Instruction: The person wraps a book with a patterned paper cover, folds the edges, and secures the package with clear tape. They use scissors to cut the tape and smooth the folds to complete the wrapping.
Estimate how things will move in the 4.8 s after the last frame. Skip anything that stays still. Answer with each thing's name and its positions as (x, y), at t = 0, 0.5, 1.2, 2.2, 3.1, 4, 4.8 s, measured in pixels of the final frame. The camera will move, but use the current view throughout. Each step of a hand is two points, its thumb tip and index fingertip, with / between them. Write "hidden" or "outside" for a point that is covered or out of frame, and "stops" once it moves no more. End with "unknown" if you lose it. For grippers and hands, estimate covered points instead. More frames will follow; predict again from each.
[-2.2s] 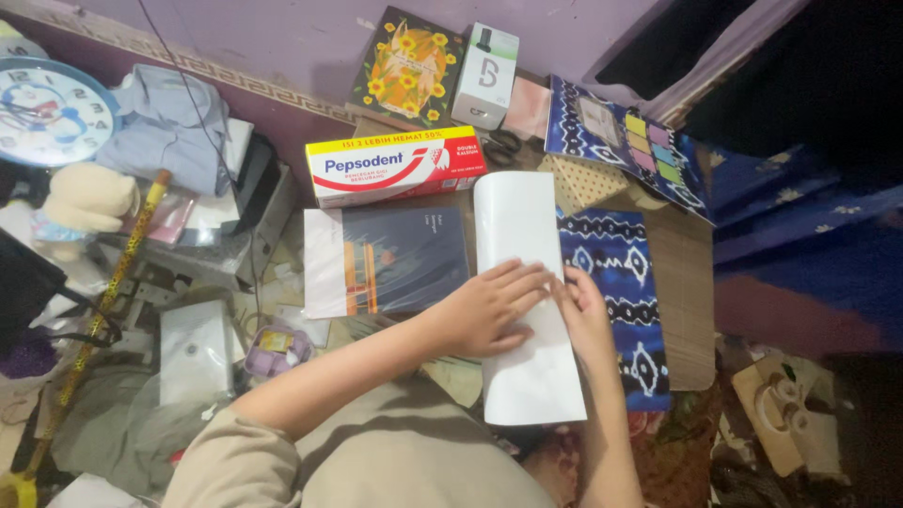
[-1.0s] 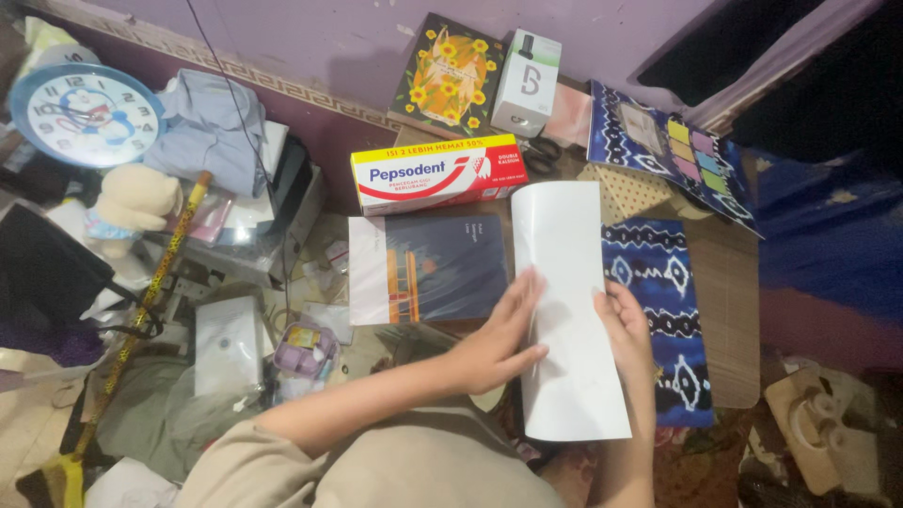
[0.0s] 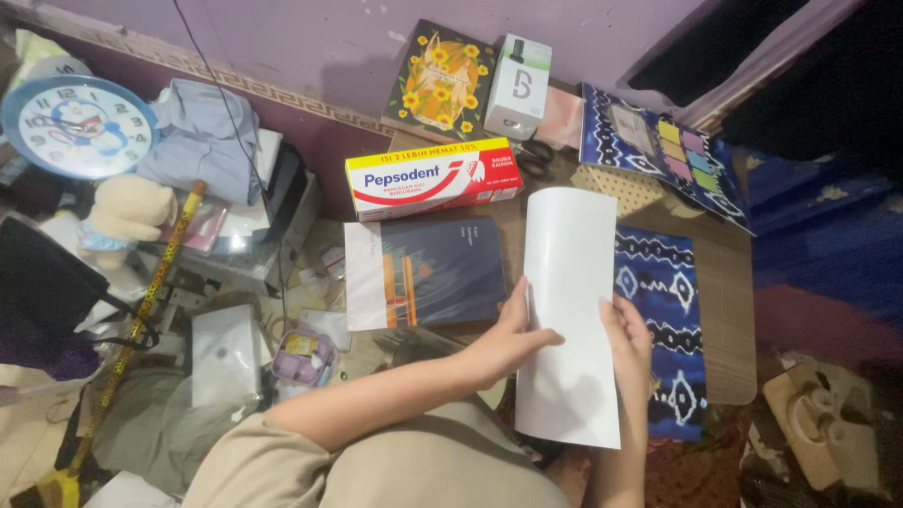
blue patterned wrapping paper with white back: (581, 317) (590, 309) (591, 309) (572, 320) (552, 316) (569, 327) (602, 312)
left hand: (558, 339)/(527, 279) (571, 328)/(530, 267) (560, 333)/(561, 266) (570, 355)/(590, 306) (574, 346)/(589, 313) (587, 366)/(605, 338) (626, 354)/(644, 324)
right hand: (606, 303)/(595, 297) (614, 297)/(604, 291) (608, 297)/(601, 287) (595, 321)/(593, 305) (596, 293)/(585, 273) (610, 278)/(623, 251) (642, 262)/(655, 237)

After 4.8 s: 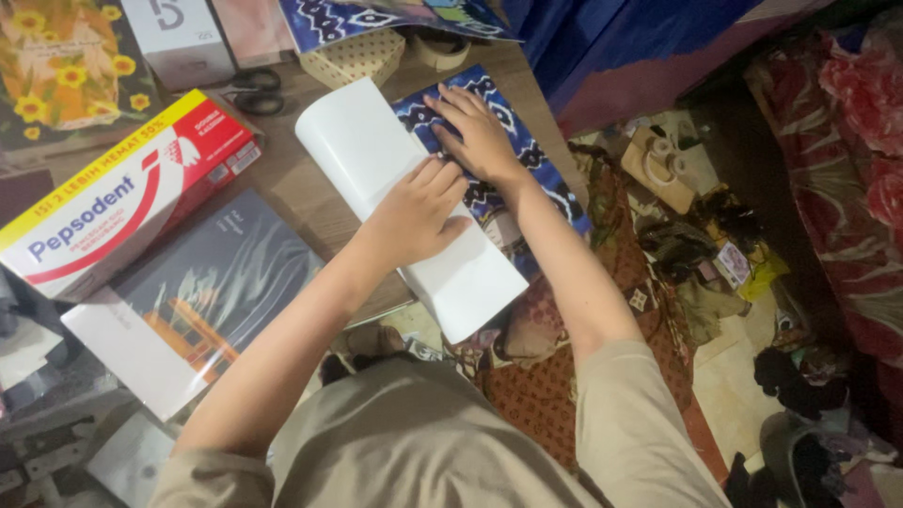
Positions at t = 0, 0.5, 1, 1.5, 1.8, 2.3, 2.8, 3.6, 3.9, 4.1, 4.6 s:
blue patterned wrapping paper with white back: (429, 200) (433, 200) (450, 193) (420, 203) (438, 203) (438, 203) (430, 201) (420, 217) stops
left hand: (466, 228)/(462, 190) (464, 221)/(468, 193) (472, 218)/(467, 181) (457, 243)/(440, 221) (493, 278)/(461, 206) (480, 271)/(465, 221) (425, 250)/(438, 210) (346, 208)/(362, 197) (384, 219)/(376, 227) (382, 220)/(372, 236) (391, 222)/(378, 237)
right hand: (436, 127)/(431, 94) (547, 190)/(591, 162) (604, 199)/(609, 197) (506, 277)/(511, 272) (534, 238)/(542, 242) (537, 234)/(539, 237) (437, 208)/(425, 186) (429, 272)/(396, 238) (439, 282)/(411, 252) (470, 355)/(446, 273) (510, 325)/(523, 332)

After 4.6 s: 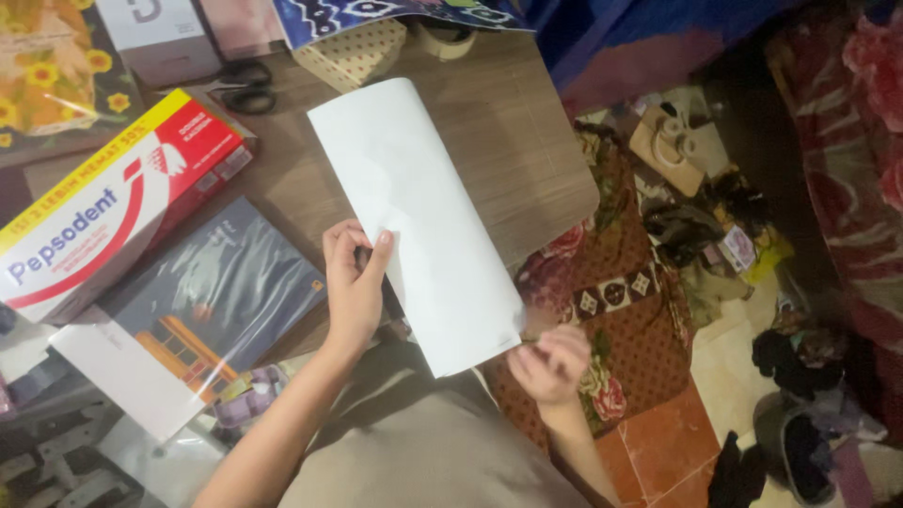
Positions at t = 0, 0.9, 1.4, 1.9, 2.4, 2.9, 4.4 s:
blue patterned wrapping paper with white back: (418, 229) (413, 229) (404, 235) (419, 237) (399, 245) (400, 227) (407, 227)
left hand: (388, 237)/(374, 252) (392, 253)/(378, 259) (381, 254)/(329, 223) (406, 266)/(362, 229) (376, 273)/(342, 237) (371, 252)/(349, 215) (395, 232)/(398, 177)
right hand: (510, 342)/(523, 352) (532, 319)/(541, 327) (458, 193)/(448, 148) (430, 198)/(419, 169) (411, 196)/(401, 171) (426, 181)/(417, 153) (433, 189)/(438, 182)

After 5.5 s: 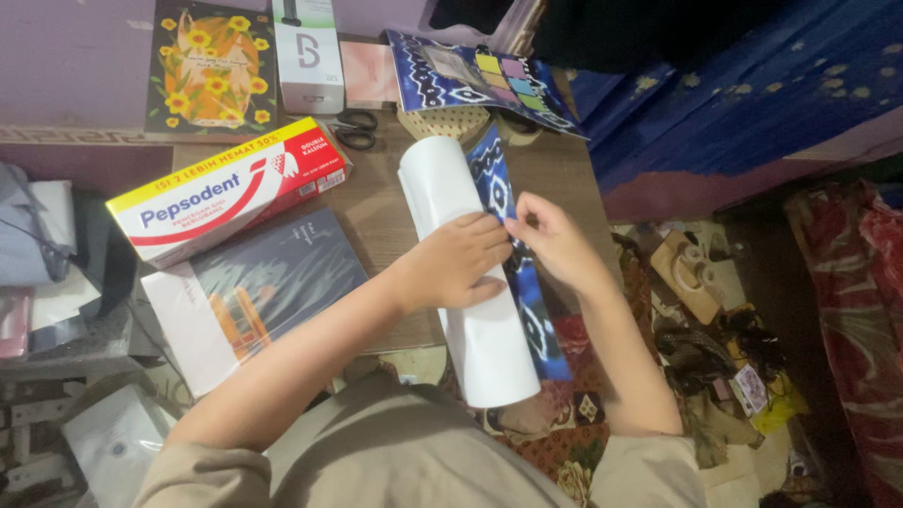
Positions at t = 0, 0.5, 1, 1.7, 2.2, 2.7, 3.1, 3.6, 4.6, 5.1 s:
blue patterned wrapping paper with white back: (477, 271) (479, 263) (486, 270) (476, 276) (469, 268) (469, 267) (487, 260) (497, 256) (506, 263) (508, 269)
roll of beige tape: (518, 128) (518, 128) (518, 128) (518, 128) (518, 128) (518, 128) (518, 128) (518, 128) (515, 141) (544, 208)
left hand: (501, 290)/(505, 253) (506, 278)/(507, 243) (492, 290)/(498, 264) (486, 292)/(490, 267) (482, 287)/(483, 249) (494, 302)/(475, 256) (494, 303)/(499, 245) (484, 286)/(502, 240) (491, 289)/(508, 250) (507, 283)/(513, 249)
right hand: (505, 221)/(521, 228) (506, 212)/(511, 220) (512, 209)/(490, 195) (456, 144)/(423, 128) (428, 147)/(424, 117) (480, 277)/(492, 232) (516, 310)/(520, 272) (538, 289)/(530, 256) (528, 162)/(509, 156) (538, 195)/(534, 187)

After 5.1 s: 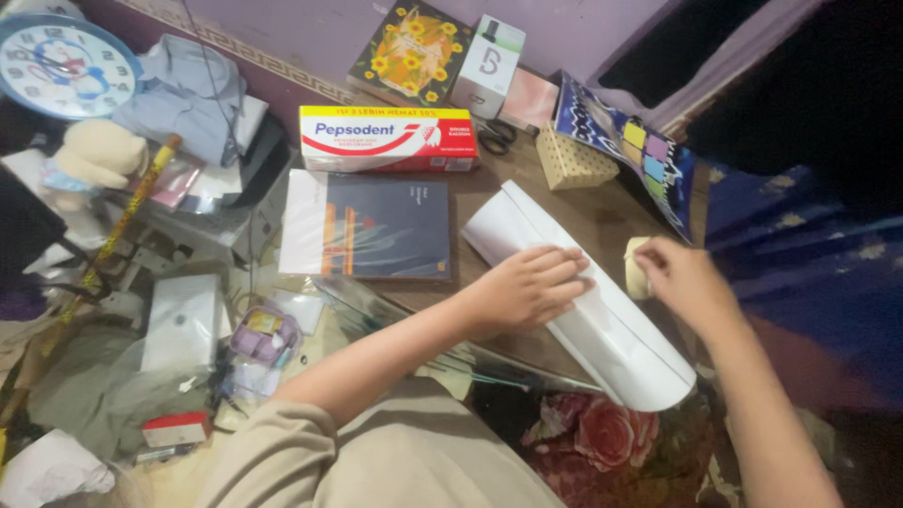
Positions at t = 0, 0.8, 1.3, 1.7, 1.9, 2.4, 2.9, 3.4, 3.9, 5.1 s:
roll of beige tape: (639, 268) (649, 306) (626, 310) (624, 307) (629, 305) (629, 309) (625, 313) (615, 291) (613, 291) (609, 300)
black-handled scissors: (492, 135) (492, 135) (492, 135) (492, 135) (492, 135) (492, 135) (492, 135) (492, 135) (492, 135) (646, 244)
left hand: (571, 308)/(592, 280) (597, 346)/(608, 269) (592, 361)/(587, 295) (608, 351)/(583, 291) (605, 349)/(588, 291) (597, 351)/(589, 287) (577, 317)/(592, 286) (590, 351)/(583, 281) (587, 337)/(587, 284) (584, 350)/(584, 290)
right hand: (639, 259)/(638, 251) (685, 331)/(688, 312) (654, 352)/(665, 343) (636, 355)/(644, 355) (620, 366)/(628, 371) (574, 382)/(584, 384) (533, 368)/(539, 368) (508, 397)/(533, 368) (529, 386)/(534, 330) (613, 255)/(666, 244)

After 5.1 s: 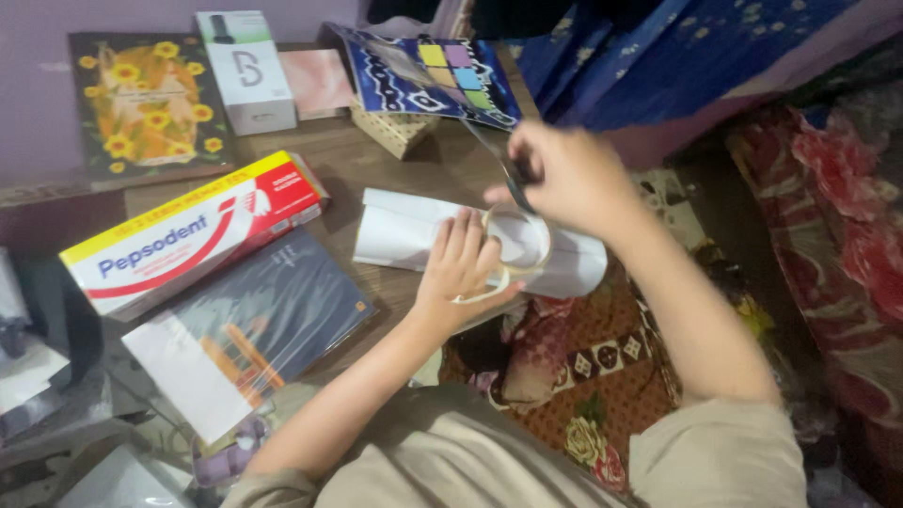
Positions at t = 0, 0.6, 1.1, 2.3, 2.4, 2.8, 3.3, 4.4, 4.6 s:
roll of beige tape: (516, 240) (531, 210) (536, 218) (532, 214) (533, 216) (529, 212) (530, 213) (450, 184) (441, 175)
black-handled scissors: (511, 172) (567, 179) (580, 205) (559, 294) (555, 291) (545, 273) (539, 276) (498, 160) (483, 156)
left hand: (520, 284)/(488, 238) (513, 283)/(499, 222) (514, 302)/(484, 226) (492, 254)/(487, 243) (491, 254)/(486, 245) (486, 251)/(484, 244) (482, 250)/(481, 247) (483, 245)/(481, 235) (484, 245)/(481, 239)
right hand: (494, 201)/(525, 162) (541, 184)/(556, 153) (548, 195)/(587, 177) (538, 312)/(546, 299) (533, 308)/(543, 291) (524, 292)/(534, 276) (520, 297)/(534, 284) (492, 189)/(463, 154) (479, 185)/(446, 135)

